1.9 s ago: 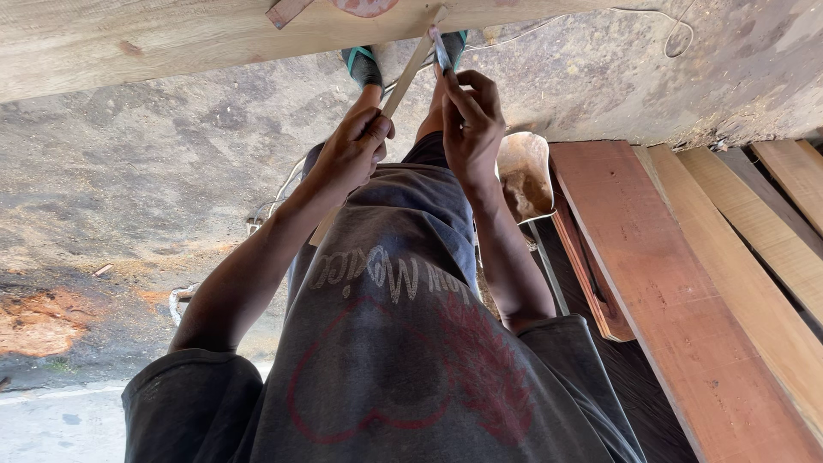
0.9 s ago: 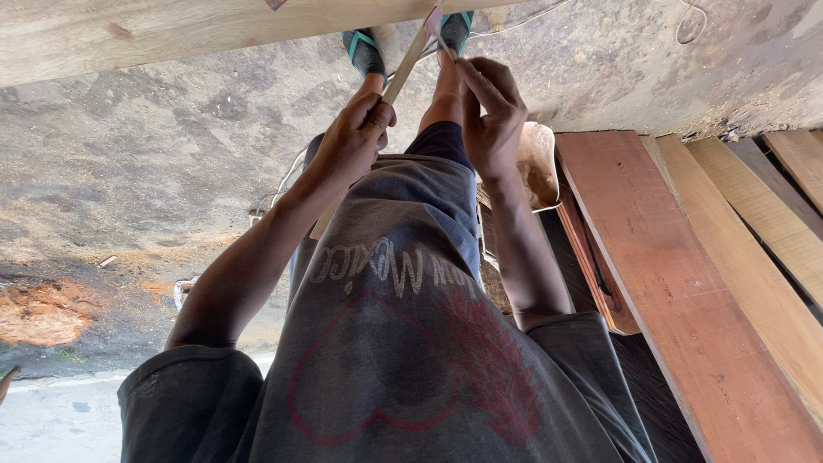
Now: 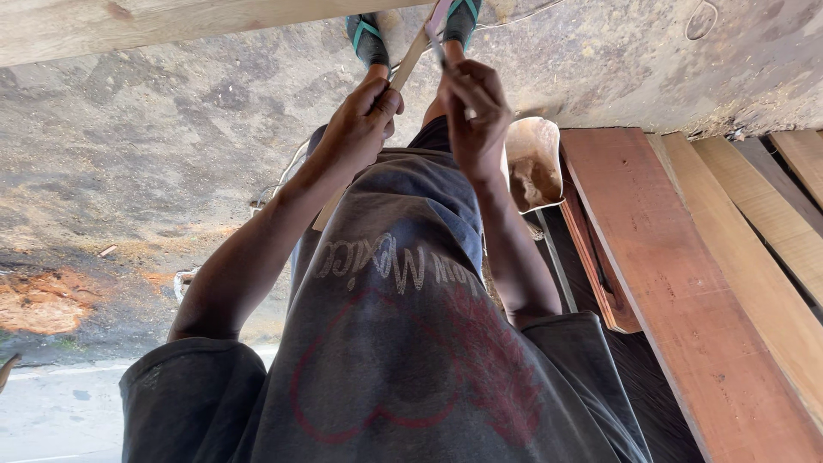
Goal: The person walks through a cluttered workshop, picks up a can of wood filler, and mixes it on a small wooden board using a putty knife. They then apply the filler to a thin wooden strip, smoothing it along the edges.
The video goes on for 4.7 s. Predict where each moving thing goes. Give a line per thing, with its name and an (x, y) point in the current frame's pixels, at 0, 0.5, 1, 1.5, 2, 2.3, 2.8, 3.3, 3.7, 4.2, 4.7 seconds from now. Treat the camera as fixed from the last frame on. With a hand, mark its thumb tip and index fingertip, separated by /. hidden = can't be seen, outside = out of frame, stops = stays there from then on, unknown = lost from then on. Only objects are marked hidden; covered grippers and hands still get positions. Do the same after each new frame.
thin wooden strip: (390, 94) (388, 95) (375, 98) (379, 85) (381, 84) (369, 90) stops
narrow metal putty knife: (441, 55) (445, 56) (466, 66) (447, 57) (445, 44) (477, 58) (457, 26) (472, 23) (465, 20) (439, 33) (425, 67)
left hand: (395, 93)/(394, 115) (394, 89)/(396, 110) (385, 95)/(373, 74) (385, 93)/(375, 64) (385, 96)/(378, 70) (374, 99)/(372, 82) (371, 103)/(369, 73) stops
right hand: (449, 85)/(442, 74) (468, 76)/(454, 64) (486, 91)/(479, 72) (454, 76)/(450, 61) (461, 77)/(452, 63) (483, 76)/(471, 63) (466, 52)/(460, 32) (480, 49)/(471, 31) (481, 47)/(470, 25) (456, 69)/(448, 52) (449, 85)/(437, 68)

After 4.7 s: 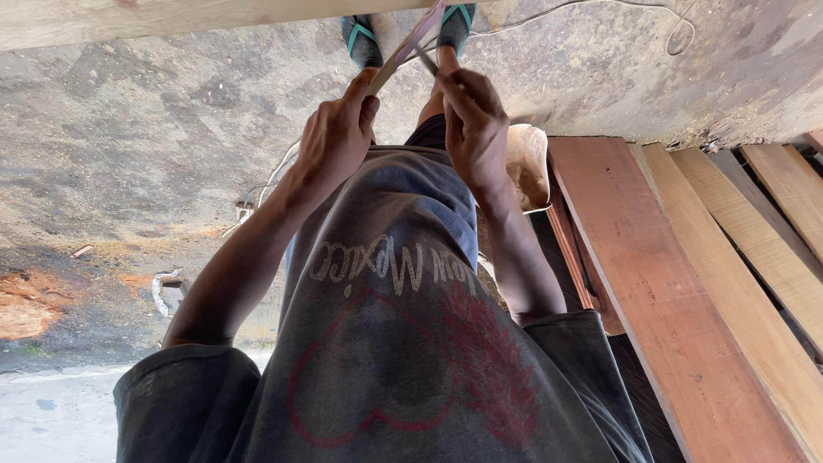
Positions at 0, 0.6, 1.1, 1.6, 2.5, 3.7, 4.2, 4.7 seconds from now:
thin wooden strip: (372, 89) outside outside (328, 70) (389, 87) (419, 101) (419, 98) (412, 97)
narrow metal putty knife: (432, 67) outside outside (463, 103) (455, 90) (459, 92) (477, 95) (487, 109)
left hand: (377, 100)/(373, 71) (283, 27)/(288, 7) (285, 29)/(297, 15) (304, 96)/(305, 86) (372, 126)/(390, 126) (401, 133)/(419, 140) (409, 138)/(418, 132) (396, 120)/(411, 124)
right hand: (455, 85)/(444, 68) (458, 17)/outside (438, 19)/outside (472, 138)/(478, 121) (470, 119)/(468, 100) (464, 131)/(458, 121) (494, 126)/(485, 105) (498, 131)/(496, 113)

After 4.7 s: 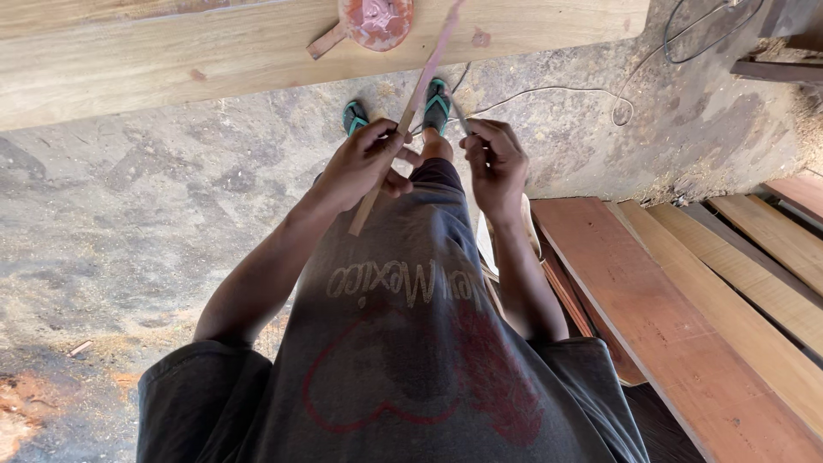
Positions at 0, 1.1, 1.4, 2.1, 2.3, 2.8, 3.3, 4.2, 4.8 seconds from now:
thin wooden strip: (406, 120) (411, 113) (411, 98) (427, 69) (363, 65) (306, 39) (312, 113) (396, 154) (421, 144)
narrow metal putty knife: (463, 121) (441, 115) (476, 126) (476, 113) (421, 108) (393, 36) (434, 74) (462, 93) (446, 132)
left hand: (395, 137)/(407, 142) (403, 134)/(405, 139) (401, 124)/(403, 126) (405, 123)/(399, 122) (379, 115)/(393, 111) (322, 64)/(320, 48) (307, 142)/(328, 140) (390, 183)/(407, 182) (419, 168)/(433, 168)
right hand: (474, 137)/(471, 123) (467, 138)/(455, 125) (449, 140)/(450, 131) (422, 127)/(434, 118) (396, 126)/(409, 109) (411, 60)/(398, 43) (443, 94)/(439, 79) (473, 110)/(471, 98) (465, 146)/(459, 139)

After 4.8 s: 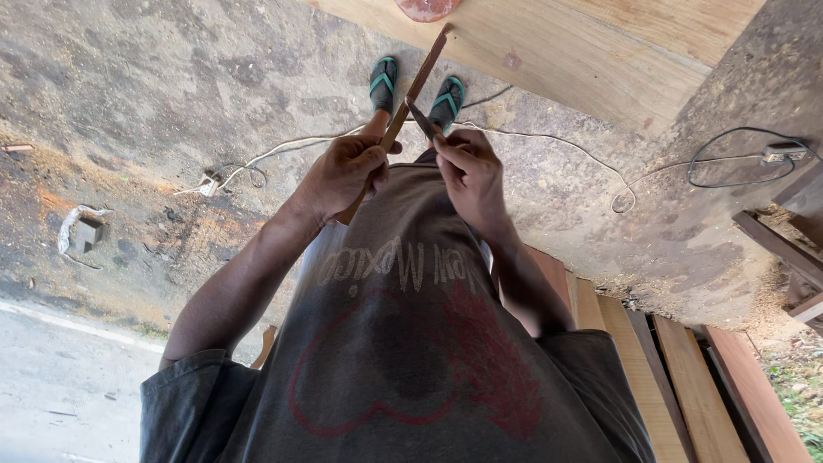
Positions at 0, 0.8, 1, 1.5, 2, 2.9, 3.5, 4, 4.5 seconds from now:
thin wooden strip: (395, 125) (396, 112) (391, 106) (388, 92) (406, 112) stops
narrow metal putty knife: (427, 127) (437, 107) (420, 112) (442, 97) (450, 89) (443, 128) (436, 126) (413, 140) (430, 147)
left hand: (381, 146)/(397, 153) (357, 118)/(378, 113) (364, 119)/(378, 101) (381, 110)/(373, 95) (396, 136)/(390, 125) (396, 138)/(387, 125) (398, 145)/(391, 128) (392, 138)/(386, 122) (396, 142)/(387, 122)
right hand: (438, 150)/(435, 140) (445, 129)/(445, 118) (436, 130)/(435, 118) (447, 120)/(449, 102) (460, 110)/(458, 98) (452, 154)/(450, 140) (449, 142)/(442, 131) (421, 171)/(419, 156) (443, 167)/(437, 152)

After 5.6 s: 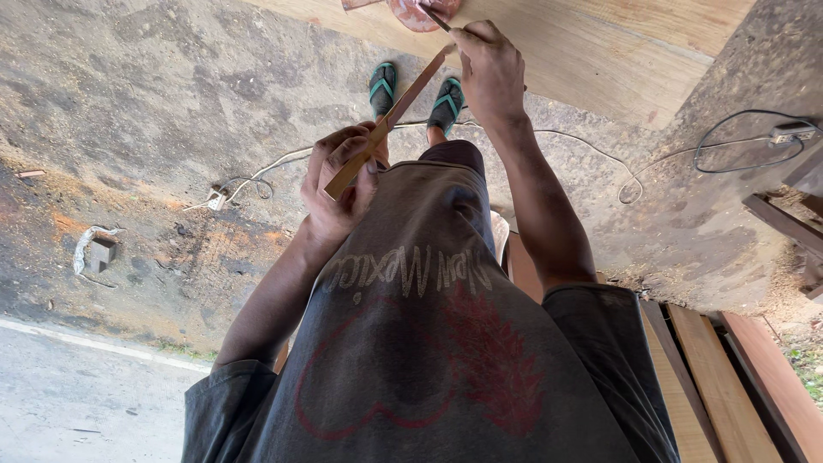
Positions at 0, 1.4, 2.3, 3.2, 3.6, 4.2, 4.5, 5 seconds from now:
thin wooden strip: (387, 123) (412, 118) (422, 113) (431, 105) (432, 103) (435, 96) (437, 95) (446, 88)
narrow metal putty knife: (440, 22) (494, 103) (439, 128) (449, 135) (443, 144) (442, 140) (432, 163) (422, 136)
left hand: (372, 154)/(361, 134) (384, 174)/(377, 129) (390, 171)/(366, 154) (398, 163)/(382, 151) (398, 161)/(380, 144) (405, 155)/(388, 137) (403, 151)/(383, 132) (397, 156)/(384, 128)
right hand: (461, 45)/(454, 29) (505, 122)/(501, 106) (447, 158)/(447, 141) (464, 155)/(458, 141) (449, 174)/(448, 158) (460, 168)/(453, 150) (456, 191)/(450, 172) (434, 181)/(435, 159)

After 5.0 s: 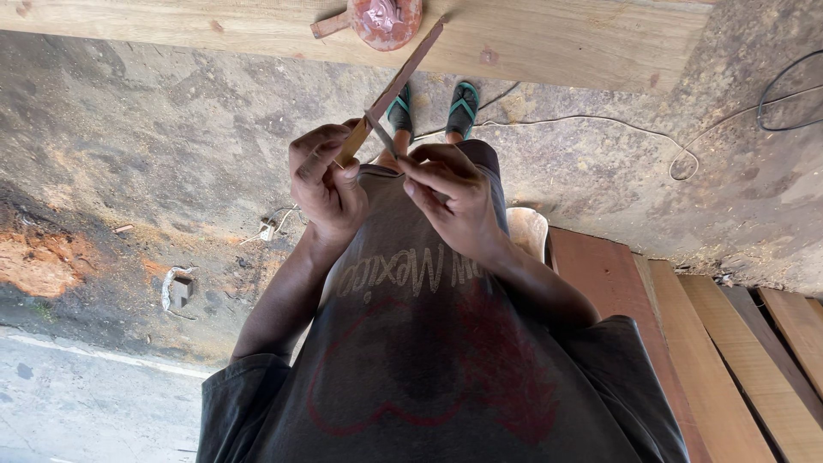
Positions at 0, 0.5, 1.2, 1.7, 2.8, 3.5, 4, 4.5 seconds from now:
thin wooden strip: (390, 94) (402, 96) (295, 104) (250, 100) (249, 89) (255, 91) (265, 99) (274, 99)
narrow metal putty knife: (388, 143) (420, 135) (447, 53) (410, 49) (401, 42) (302, 143) (321, 146) (313, 173)
left hand: (357, 165)/(338, 140) (370, 162)/(352, 140) (253, 197)/(237, 179) (234, 163)/(217, 147) (247, 158)/(219, 137) (239, 170)/(216, 147) (257, 170)/(234, 155) (268, 169)/(248, 155)
right hand: (408, 184)/(404, 163) (441, 165)/(432, 145) (470, 80)/(460, 63) (437, 71)/(423, 55) (421, 69)/(412, 50) (336, 159)/(322, 147) (354, 173)/(333, 160) (340, 194)/(320, 176)

